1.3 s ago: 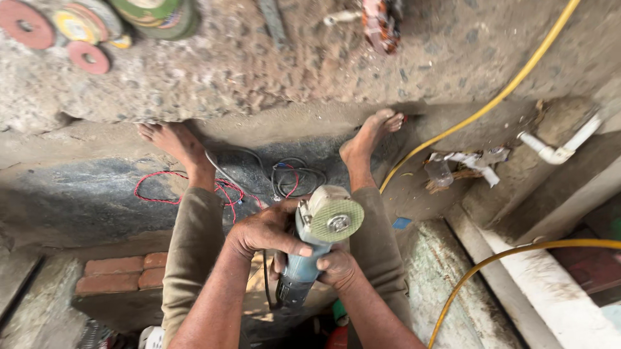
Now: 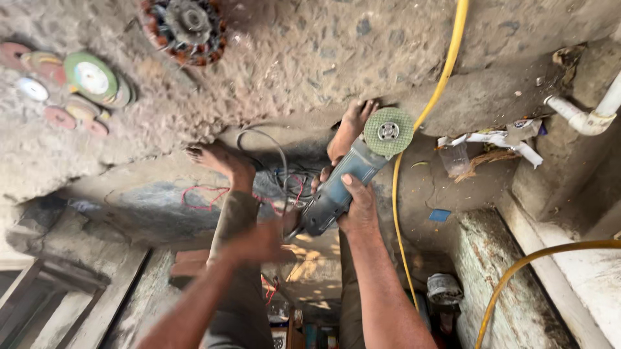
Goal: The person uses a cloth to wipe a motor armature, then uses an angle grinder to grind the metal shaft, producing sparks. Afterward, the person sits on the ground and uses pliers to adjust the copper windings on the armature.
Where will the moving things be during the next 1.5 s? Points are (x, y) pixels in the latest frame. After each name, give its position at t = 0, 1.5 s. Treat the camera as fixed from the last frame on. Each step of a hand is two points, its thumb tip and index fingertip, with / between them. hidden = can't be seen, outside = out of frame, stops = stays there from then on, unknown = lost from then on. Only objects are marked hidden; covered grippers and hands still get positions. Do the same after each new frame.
blue angle grinder with green disc: (349, 176) (325, 174)
right hand: (345, 179)/(336, 162) (316, 173)/(313, 169)

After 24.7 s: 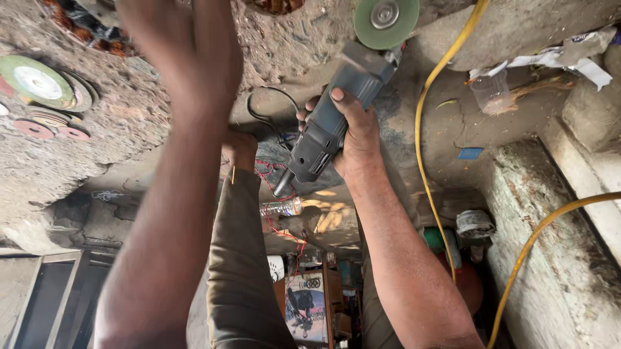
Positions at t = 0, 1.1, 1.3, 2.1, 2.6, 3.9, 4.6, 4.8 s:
blue angle grinder with green disc: (342, 102) (246, 145) (168, 128) (74, 67) (78, 78) (78, 78) hidden hidden
brown copper-wound motor armature: (277, 5) (277, 5) (277, 5) (277, 5) outside hidden hidden hidden
left hand: (211, 8)/(207, 35) (265, 186)/(235, 149) (207, 151)/(159, 145) (139, 91)/(89, 103) outside unknown
right hand: (336, 94)/(329, 93) (239, 166)/(244, 136) (229, 158)/(234, 128) (258, 129)/(260, 124) (347, 179)/(345, 169) unknown

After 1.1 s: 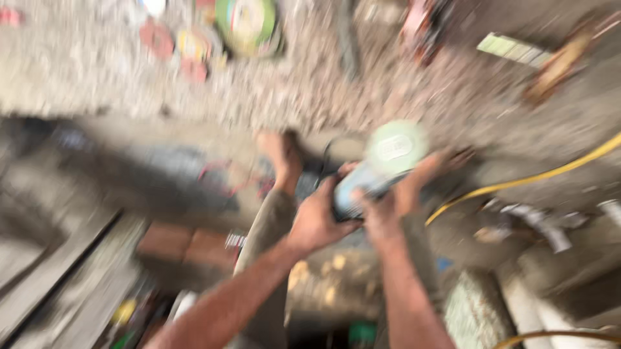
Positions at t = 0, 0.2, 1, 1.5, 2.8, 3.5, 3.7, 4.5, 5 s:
blue angle grinder with green disc: (371, 177) (327, 127) (284, 32) (291, 44) (291, 44) hidden hidden hidden hidden
brown copper-wound motor armature: (561, 62) (561, 62) (561, 62) (575, 51) hidden hidden hidden hidden hidden
left hand: (355, 221)/(338, 174) (334, 164)/(300, 135) (313, 83)/(265, 64) (550, 63)/(529, 36) unknown
right hand: (356, 192)/(358, 168) (353, 181)/(352, 157) (381, 169)/(375, 165) (455, 247)/(443, 238) unknown

